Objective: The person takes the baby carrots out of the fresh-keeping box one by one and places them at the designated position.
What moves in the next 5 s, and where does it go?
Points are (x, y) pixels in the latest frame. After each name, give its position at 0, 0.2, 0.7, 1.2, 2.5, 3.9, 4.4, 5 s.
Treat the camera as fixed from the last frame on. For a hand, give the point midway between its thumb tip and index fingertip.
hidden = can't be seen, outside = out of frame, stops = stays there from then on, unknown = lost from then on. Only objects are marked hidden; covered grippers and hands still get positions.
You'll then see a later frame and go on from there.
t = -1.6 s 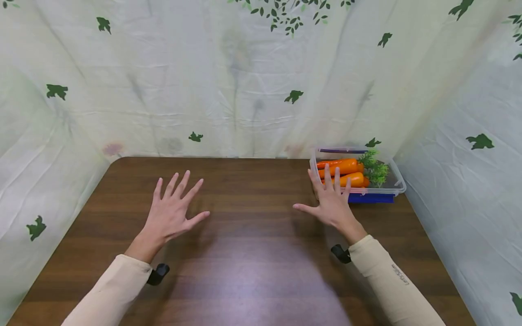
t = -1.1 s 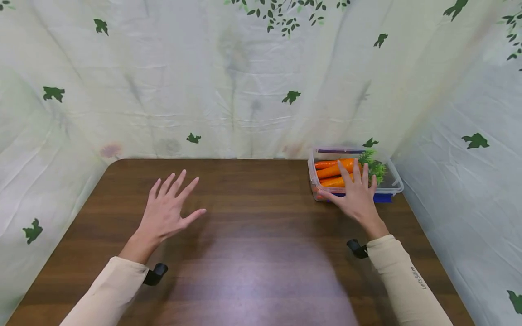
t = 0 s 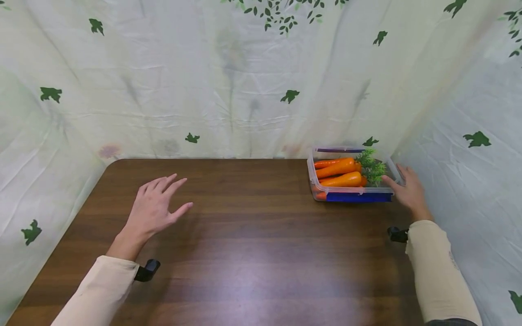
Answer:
clear plastic box with blue clips: (355, 177) (355, 177) (354, 177) (352, 176) (318, 182) (293, 193) (293, 201) (295, 206)
orange carrot with green leaves: (339, 168) (339, 168) (339, 167) (336, 168) (302, 174) (277, 187) (277, 195) (277, 199)
light orange carrot with green leaves: (343, 180) (343, 180) (343, 181) (340, 181) (307, 187) (280, 202) (280, 212) (280, 216)
right hand: (383, 169) (386, 171) (388, 177) (386, 177) (353, 182) (331, 197) (333, 206) (333, 209)

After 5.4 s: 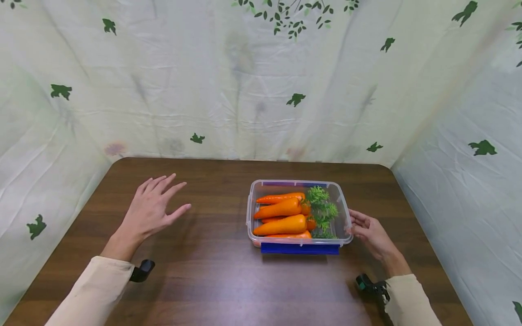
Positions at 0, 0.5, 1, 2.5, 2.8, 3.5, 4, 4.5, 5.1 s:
left hand: (180, 195) (185, 196) (195, 199) (239, 200) (256, 199) (283, 200) (290, 204) stops

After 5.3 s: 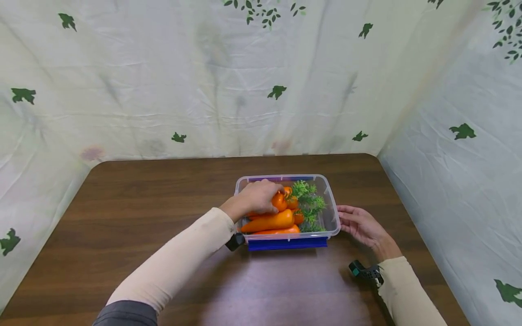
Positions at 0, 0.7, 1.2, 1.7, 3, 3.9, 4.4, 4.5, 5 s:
orange carrot with green leaves: (271, 203) (272, 199) (267, 186) (241, 170) (166, 186) stops
left hand: (274, 202) (279, 199) (274, 186) (249, 172) (175, 186) (176, 185) (175, 183) (175, 183) (181, 175)

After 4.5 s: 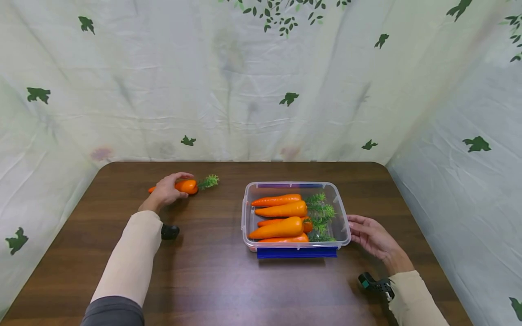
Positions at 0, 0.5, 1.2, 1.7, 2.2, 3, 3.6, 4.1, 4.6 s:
light orange carrot with green leaves: (280, 228) (280, 228) (280, 228) (280, 228) (280, 229) (280, 229) (284, 224) (289, 209) (270, 200)
left hand: (183, 186) (190, 179) (244, 195) (280, 214) (290, 225) (287, 228) (290, 223) (295, 209) (278, 199)

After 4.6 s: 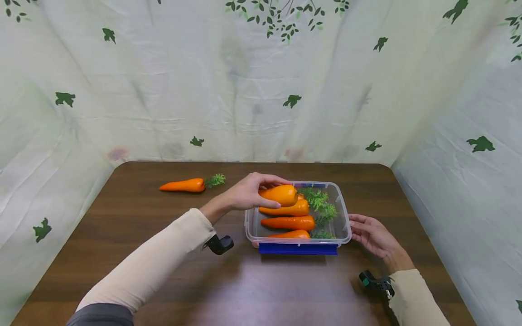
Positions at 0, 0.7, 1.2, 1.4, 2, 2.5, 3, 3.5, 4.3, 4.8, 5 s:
light orange carrot with green leaves: (272, 196) (219, 178) (188, 183) (184, 185) (178, 196) (180, 200) (180, 200) (180, 198) stops
left hand: (279, 195) (226, 179) (194, 182) (188, 185) (179, 196) (182, 202) (182, 200) (181, 198) (179, 197) (197, 183) (223, 178)

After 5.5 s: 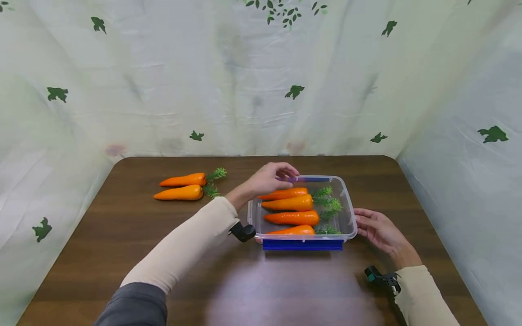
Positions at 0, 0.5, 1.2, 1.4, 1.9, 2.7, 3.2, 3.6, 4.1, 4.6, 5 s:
light orange carrot with green leaves: (291, 204) (291, 204) (288, 205) (286, 206) (287, 206) (287, 203) (287, 200) (281, 191) (244, 175) (209, 180) (194, 190)
left hand: (286, 182) (296, 198) (293, 202) (291, 203) (292, 204) (296, 202) (296, 199) (289, 188) (250, 171) (215, 177) (199, 189)

